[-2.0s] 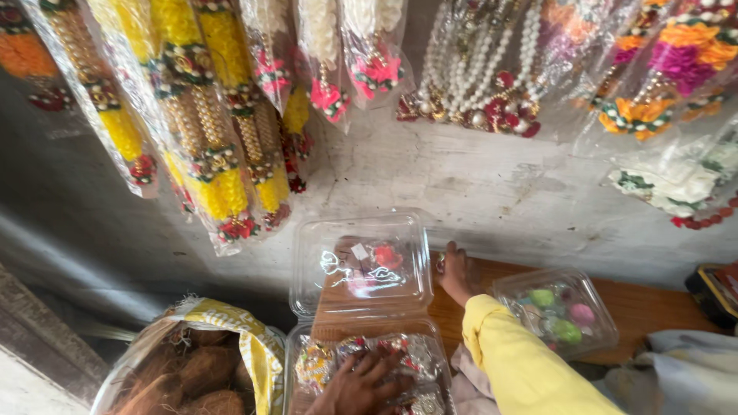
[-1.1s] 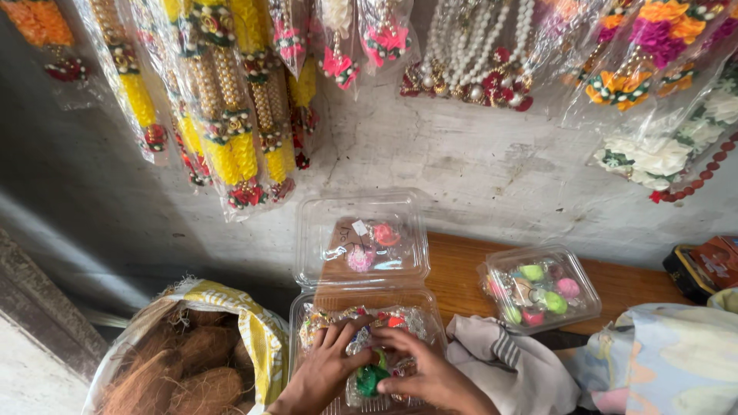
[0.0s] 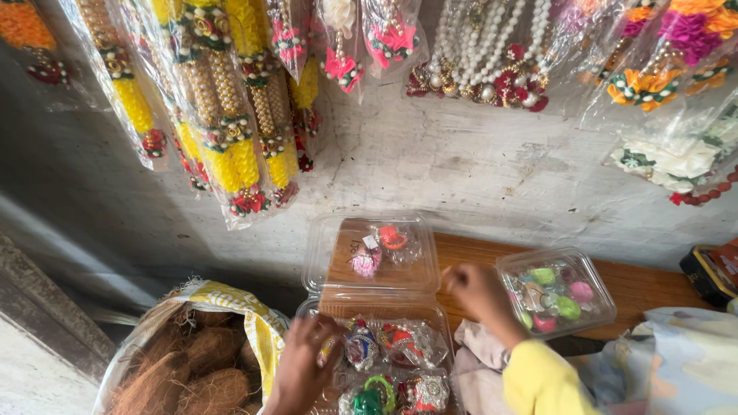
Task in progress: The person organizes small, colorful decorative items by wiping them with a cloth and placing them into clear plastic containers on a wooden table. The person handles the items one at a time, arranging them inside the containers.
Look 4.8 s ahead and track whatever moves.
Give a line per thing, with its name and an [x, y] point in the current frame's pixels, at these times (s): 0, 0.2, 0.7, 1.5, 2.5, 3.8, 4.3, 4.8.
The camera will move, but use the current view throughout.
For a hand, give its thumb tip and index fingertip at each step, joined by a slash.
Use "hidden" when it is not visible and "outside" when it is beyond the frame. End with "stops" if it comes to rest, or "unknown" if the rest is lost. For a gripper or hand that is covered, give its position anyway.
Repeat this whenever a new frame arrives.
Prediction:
large clear hinged container: [374, 309] [374, 309] [367, 304] [365, 313] [365, 313] [389, 311] [391, 320] [400, 318]
red ornament in plastic wrap: [393, 239] [393, 239] [393, 239] [472, 208] [325, 387] [334, 383] stops
left hand: [342, 347]/[345, 331] [310, 295]/[300, 266] [296, 236]/[276, 243] [308, 256]/[284, 245] [306, 396]/[264, 353] [318, 354]/[312, 334] [333, 277]/[338, 250] [350, 272]/[365, 248]
right hand: [442, 281]/[451, 292] [451, 269]/[451, 251] [403, 278]/[411, 236] [496, 201]/[493, 205] [316, 404]/[335, 373] [424, 254]/[444, 227] [460, 292]/[467, 269] [471, 311]/[481, 280]

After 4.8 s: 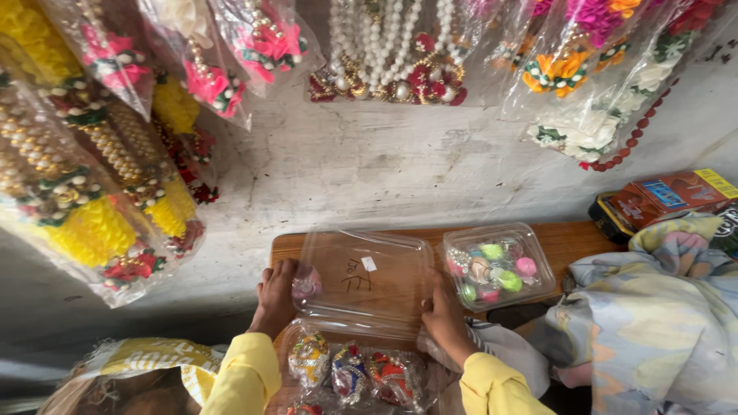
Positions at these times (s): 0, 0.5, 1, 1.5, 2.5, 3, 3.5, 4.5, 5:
large clear hinged container: [360, 329] [363, 336] [366, 338] [366, 338] [368, 345] [359, 412] [361, 370] [367, 344] [339, 370]
pink ornament in plastic wrap: [304, 282] [286, 363] [338, 390] [344, 398] outside stops
left hand: [295, 296]/[305, 265] [301, 372]/[280, 336] [339, 405]/[343, 374] [348, 413]/[347, 366] [323, 362]/[309, 330] outside/[293, 413] [316, 406]/[323, 384] [316, 335]/[324, 313] [388, 292]/[388, 289]
right hand: [428, 302]/[431, 269] [417, 290]/[424, 260] [378, 356]/[376, 344] [402, 332]/[400, 317] [423, 298]/[425, 276] [461, 393]/[424, 381] [408, 409]/[402, 389] [444, 309]/[443, 304] [428, 307]/[419, 304]

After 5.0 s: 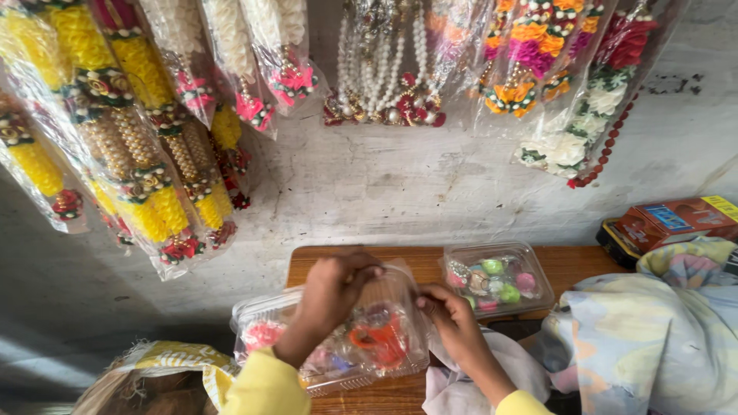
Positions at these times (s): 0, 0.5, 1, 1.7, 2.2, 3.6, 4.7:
large clear hinged container: [340, 334] [340, 339] [376, 324] [353, 325] [394, 322] [403, 319] [377, 289]
left hand: [382, 269]/[384, 270] [348, 262]/[351, 260] [278, 305]/[287, 308] [324, 282]/[332, 267] [367, 276]/[368, 272] [360, 299]/[357, 288] [350, 267]/[356, 257]
right hand: [420, 296]/[414, 294] [423, 304]/[412, 302] [460, 324]/[453, 313] [362, 274]/[356, 236] [408, 279]/[401, 264] [431, 299]/[428, 283] [419, 286]/[413, 265]

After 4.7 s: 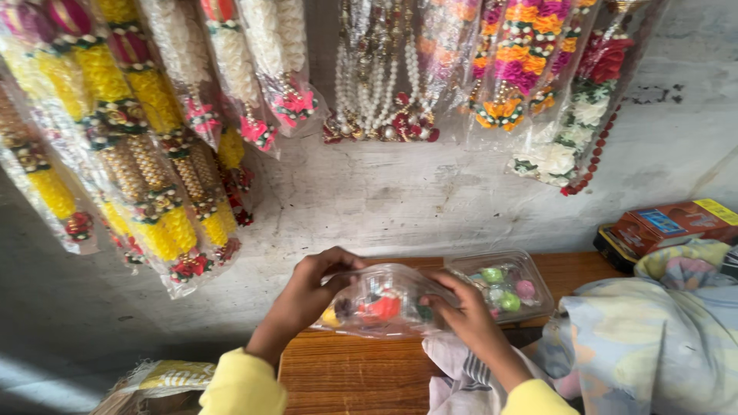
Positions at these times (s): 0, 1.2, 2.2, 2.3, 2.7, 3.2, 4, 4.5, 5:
large clear hinged container: [383, 302] [390, 345] [478, 268] [500, 273] [548, 254] [592, 250] [576, 267] stops
small clear container of green and pink ornaments: [503, 288] [503, 288] [508, 291] [508, 291] [509, 292] [477, 271] [416, 315] [421, 327] [408, 317]
left hand: [356, 281]/[362, 271] [354, 361]/[343, 323] [433, 270]/[412, 267] [439, 274]/[439, 279] [484, 305]/[468, 297] [427, 280]/[418, 269] [408, 301]/[409, 291] [414, 322]/[414, 313] [365, 329]/[358, 322]
right hand: [424, 299]/[418, 278] [450, 330]/[440, 319] [511, 317]/[502, 269] [504, 325]/[497, 286] [541, 265]/[545, 267] [533, 258]/[530, 239] [433, 302]/[440, 298] [438, 325]/[440, 307] [432, 327]/[434, 310]

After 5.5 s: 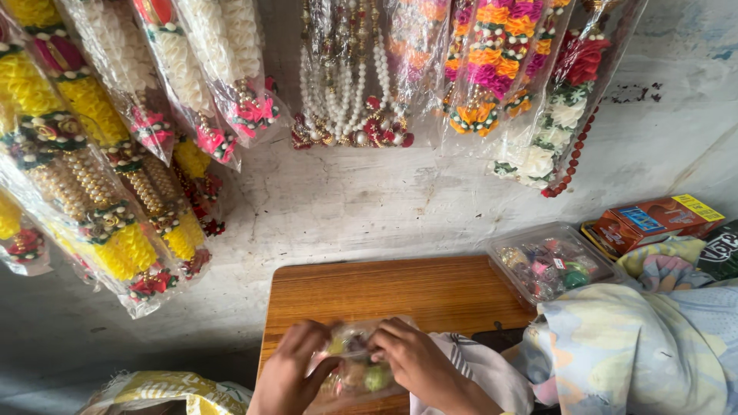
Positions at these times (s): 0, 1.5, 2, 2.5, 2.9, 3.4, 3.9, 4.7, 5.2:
small clear container of green and pink ornaments: [355, 362] [394, 328] [389, 373] [390, 378] [393, 349] [383, 340] [375, 339] [407, 348] [553, 236]
left hand: [338, 365]/[335, 336] [380, 319]/[383, 297] [368, 327]/[372, 326] [381, 327]/[379, 326] [385, 304]/[386, 303] [366, 299]/[369, 290] [348, 310]/[347, 302] [375, 305]/[370, 276] [421, 311]/[410, 286]
right hand: [386, 356]/[376, 351] [404, 319]/[409, 313] [427, 336]/[417, 327] [412, 337]/[410, 329] [425, 311]/[424, 307] [424, 310]/[422, 306] [430, 309]/[429, 308] [447, 300]/[449, 297] [603, 198]/[591, 183]

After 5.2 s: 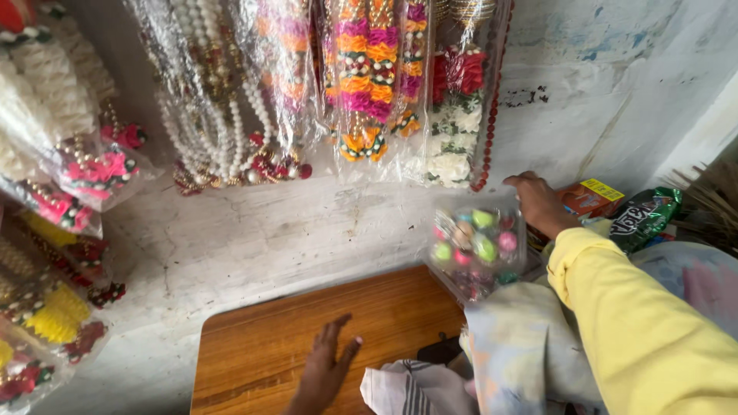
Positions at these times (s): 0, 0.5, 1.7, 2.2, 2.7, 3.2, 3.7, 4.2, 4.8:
small clear container of green and pink ornaments: [475, 239] [480, 252] hidden hidden [543, 275] [543, 275] [543, 275] hidden hidden
clear container of mixed beaded trinkets: hidden hidden outside outside outside [374, 285] [293, 316] hidden hidden
left hand: [360, 338]/[348, 313] [414, 294]/[413, 283] outside outside [650, 264]/[641, 264] [322, 265]/[325, 255] [363, 255]/[366, 251] [594, 349]/[582, 343] outside
right hand: [516, 194]/[505, 182] [504, 254]/[500, 234] outside outside outside [425, 286]/[430, 292] [427, 363]/[421, 350] outside outside

